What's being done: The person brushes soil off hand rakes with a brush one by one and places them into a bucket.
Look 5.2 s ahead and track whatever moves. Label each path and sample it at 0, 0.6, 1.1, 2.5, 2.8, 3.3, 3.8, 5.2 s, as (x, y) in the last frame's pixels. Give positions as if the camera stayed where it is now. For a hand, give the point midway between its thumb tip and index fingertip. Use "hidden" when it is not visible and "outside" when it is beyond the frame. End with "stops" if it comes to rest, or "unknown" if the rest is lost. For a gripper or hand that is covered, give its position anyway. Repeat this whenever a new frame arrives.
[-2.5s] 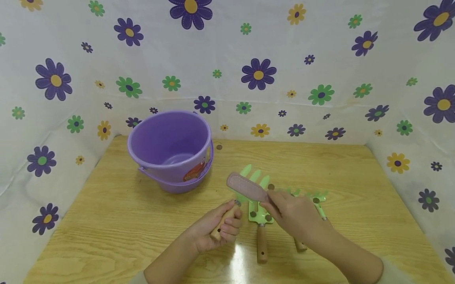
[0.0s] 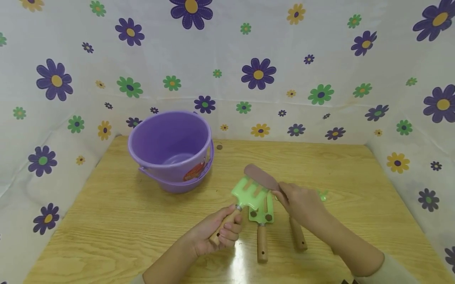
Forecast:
mauve cleaning brush: (274, 185) (276, 181) (281, 175) (269, 189) (264, 195) (258, 200) (262, 197) (274, 184)
right hand: (265, 189) (269, 187) (274, 183) (263, 194) (257, 196) (253, 202) (255, 198) (268, 188)

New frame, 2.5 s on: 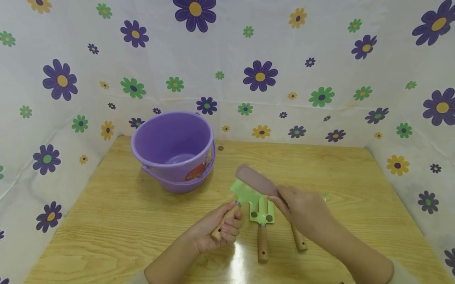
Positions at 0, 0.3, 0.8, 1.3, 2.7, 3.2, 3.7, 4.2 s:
mauve cleaning brush: (271, 189) (265, 195) (259, 200) (263, 197) (276, 184) (284, 178) (292, 178) (298, 179)
green hand fork with pointed tines and wooden handle: (238, 203) (239, 203) (239, 202) (240, 202) (238, 208) (238, 208) (227, 205) (215, 195)
left hand: (228, 204) (229, 204) (230, 202) (230, 203) (228, 209) (227, 209) (218, 208) (207, 201)
right hand: (264, 193) (259, 196) (255, 202) (257, 198) (269, 188) (276, 183) (282, 183) (290, 185)

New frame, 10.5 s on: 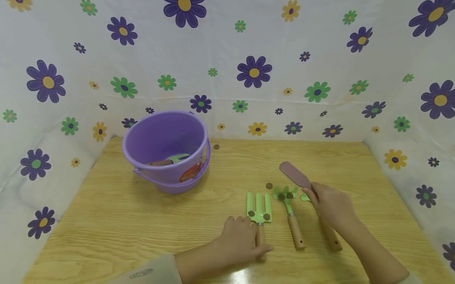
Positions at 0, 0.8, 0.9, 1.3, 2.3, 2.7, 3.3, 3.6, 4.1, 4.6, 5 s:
mauve cleaning brush: (305, 182) (305, 184) (305, 185) (304, 185) (304, 184) (302, 181) (290, 179) (278, 182) (261, 188) stops
green square hand fork with wooden handle: (260, 223) (258, 224) (254, 225) (249, 223) (241, 215) (244, 208) (240, 193) stops
left hand: (252, 233) (243, 234) (237, 234) (235, 228) (229, 219) (231, 212) (226, 199) stops
right hand: (296, 190) (296, 192) (296, 193) (295, 192) (295, 192) (291, 187) (281, 185) (270, 186) (257, 194) stops

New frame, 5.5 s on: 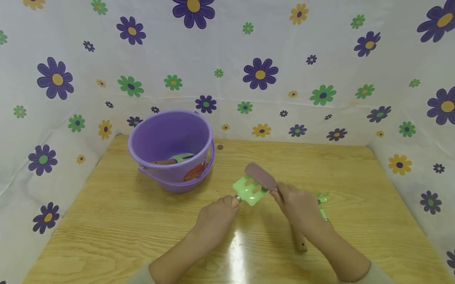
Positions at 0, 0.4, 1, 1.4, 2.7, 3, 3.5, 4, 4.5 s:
mauve cleaning brush: (272, 185) (276, 182) (279, 177) (274, 180) (259, 200) (264, 198) (271, 193) (275, 189) (279, 184)
right hand: (266, 188) (270, 187) (272, 182) (268, 187) (255, 206) (259, 204) (265, 201) (269, 196) (272, 192)

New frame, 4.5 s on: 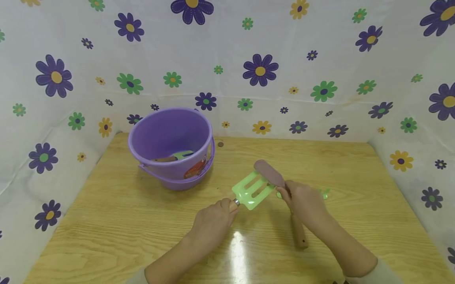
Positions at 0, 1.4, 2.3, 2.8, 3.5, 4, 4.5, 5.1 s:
mauve cleaning brush: (279, 181) (260, 194) (270, 187) (278, 182) (286, 177) (266, 188) (258, 196) (259, 196)
left hand: (224, 205) (226, 199) (227, 199) (226, 201) (226, 202) (226, 195) stops
right hand: (272, 189) (256, 201) (264, 195) (270, 189) (278, 187) (259, 192) (254, 201) (255, 202)

